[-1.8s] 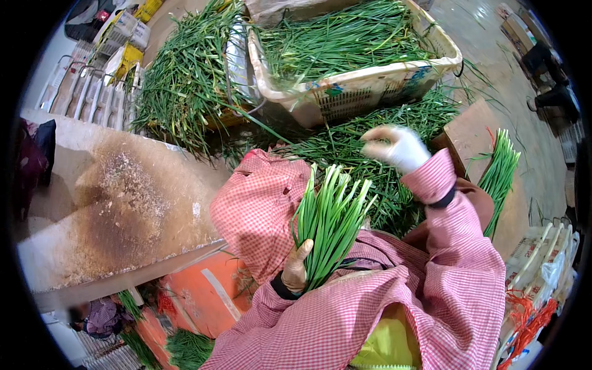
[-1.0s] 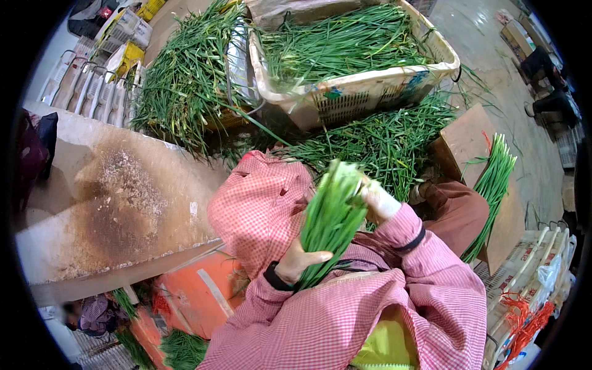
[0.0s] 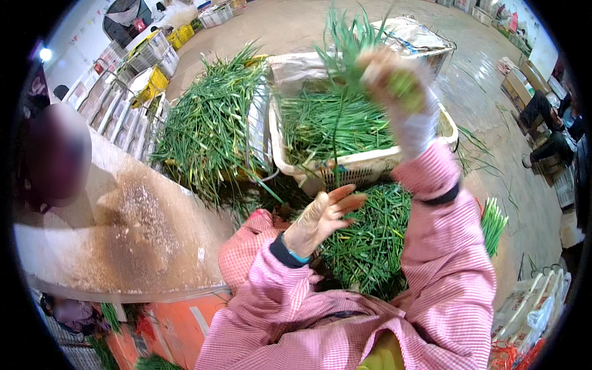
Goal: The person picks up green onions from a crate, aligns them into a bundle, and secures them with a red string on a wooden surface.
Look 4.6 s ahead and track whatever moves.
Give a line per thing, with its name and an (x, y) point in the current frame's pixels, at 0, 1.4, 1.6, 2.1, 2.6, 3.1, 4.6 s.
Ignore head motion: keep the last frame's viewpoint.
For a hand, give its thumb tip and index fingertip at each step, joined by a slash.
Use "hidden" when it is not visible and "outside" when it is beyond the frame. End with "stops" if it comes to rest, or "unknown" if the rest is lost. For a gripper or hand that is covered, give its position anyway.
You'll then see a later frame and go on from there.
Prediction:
bunch of green onions: (365, 60) (349, 167) (353, 167) (350, 169) (360, 172) (345, 194) (226, 287)
left hand: (319, 194)/(354, 188) (356, 225)/(354, 215) (356, 225)/(354, 213) (354, 224)/(351, 214) (354, 231)/(329, 197) (345, 254)/(348, 246) (240, 339)/(254, 327)
right hand: (391, 78)/(389, 69) (426, 214)/(431, 217) (386, 231)/(396, 205) (383, 254)/(394, 246) (342, 207)/(340, 197) (389, 207)/(398, 197) (250, 219)/(242, 217)

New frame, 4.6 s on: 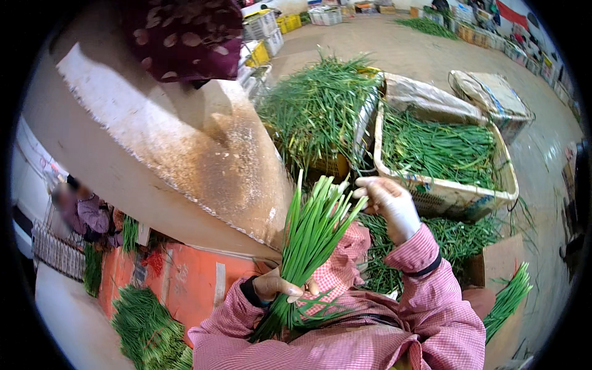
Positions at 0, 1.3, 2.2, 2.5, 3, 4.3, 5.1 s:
bunch of green onions: (310, 240) (333, 279) (344, 279) (334, 281) (352, 280) (364, 276) (362, 280)
left hand: (297, 294)/(315, 288) (316, 321)/(330, 311) (327, 313)/(339, 304) (316, 315)/(331, 306) (342, 317)/(350, 293) (362, 300)/(372, 291) (362, 305)/(372, 291)
right hand: (371, 184)/(360, 182) (372, 248)/(369, 244) (382, 246)/(380, 244) (463, 234)/(468, 231) (432, 232)/(413, 226) (411, 268)/(401, 264) (452, 238)/(444, 243)

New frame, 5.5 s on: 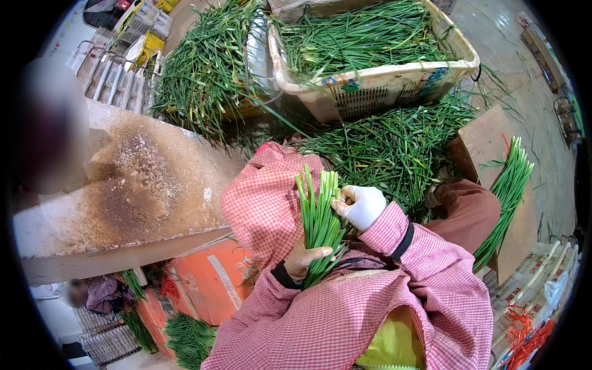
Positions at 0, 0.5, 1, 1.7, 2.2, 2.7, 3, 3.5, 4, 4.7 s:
bunch of green onions: (320, 222) (311, 222) (323, 234) (329, 214) (316, 213) (321, 215) (327, 213) (324, 218) (326, 227) (226, 155)
left hand: (331, 251)/(335, 230) (311, 259)/(328, 230) (306, 227)/(321, 222) (340, 245)/(346, 224) (333, 230)/(335, 214) (332, 237)/(340, 220) (343, 235)/(343, 221) (326, 230)/(339, 214) (331, 237)/(351, 220) (168, 148)/(166, 132)
right hand: (334, 204)/(344, 204) (382, 183)/(394, 171) (329, 178)/(320, 172) (357, 163)/(356, 171) (375, 178)/(376, 194) (426, 109)/(421, 107) (340, 201)/(343, 169) (416, 109)/(412, 111) (318, 195)/(316, 177) (285, 218)/(304, 101)

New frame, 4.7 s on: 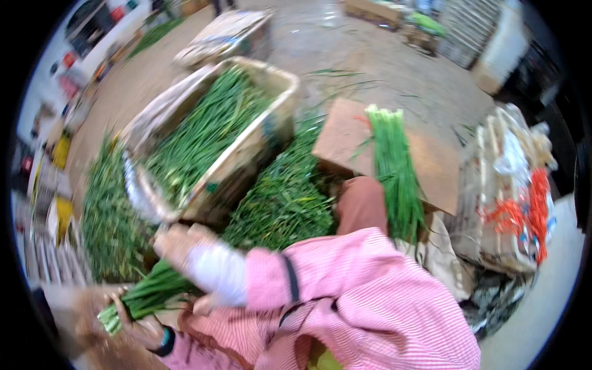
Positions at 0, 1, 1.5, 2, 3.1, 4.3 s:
bunch of green onions: (155, 291) (393, 156) (383, 148) (385, 157) (397, 147) (397, 147)
red string: (362, 121) (362, 121) (362, 121) (405, 157) (377, 121) (377, 121)
left hand: (117, 304)/(110, 293) (381, 135)/(362, 127) (392, 154)/(367, 126) (397, 162)/(376, 129) (225, 100)/(207, 88) (227, 110)/(222, 95)
right hand: (204, 316)/(160, 241) (380, 151)/(402, 145) (379, 162)/(388, 155) (419, 160)/(419, 160) (288, 91)/(283, 86) (235, 100)/(237, 94)

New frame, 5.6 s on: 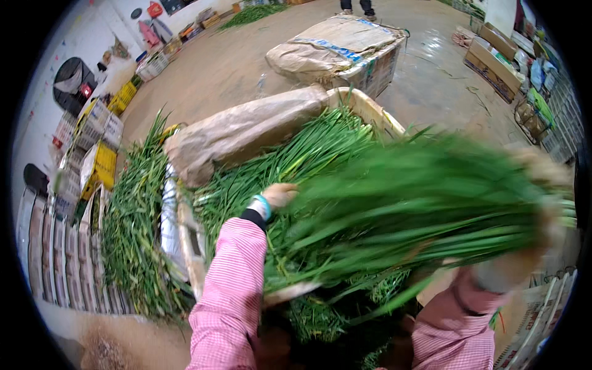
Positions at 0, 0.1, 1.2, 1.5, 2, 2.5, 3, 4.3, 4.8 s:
bunch of green onions: (430, 203) (550, 152) (166, 355) (277, 340) (264, 328) (258, 354) outside stops
left hand: (292, 186)/(292, 180) (232, 184)/(230, 169) outside/(200, 362) (292, 369)/(301, 366) outside/(288, 359) outside outside outside outside

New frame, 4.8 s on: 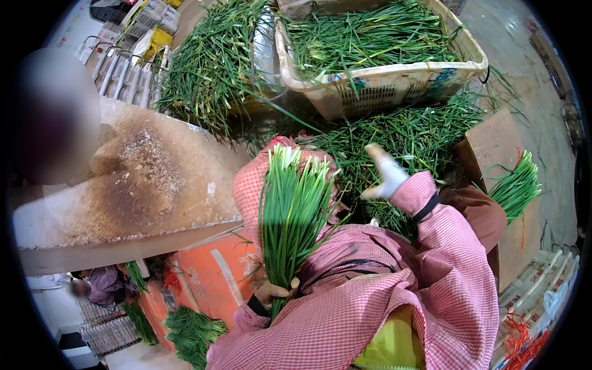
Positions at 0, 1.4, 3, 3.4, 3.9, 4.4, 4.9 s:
bunch of green onions: (291, 222) (292, 220) (297, 222) (298, 222) (296, 221) (303, 223) (298, 221)
right hand: (371, 197)/(374, 147) (321, 195)/(324, 190) (339, 138)/(335, 142) (376, 153)/(374, 155) (327, 207)/(327, 216) (327, 162)/(333, 148) (447, 136)/(452, 130)

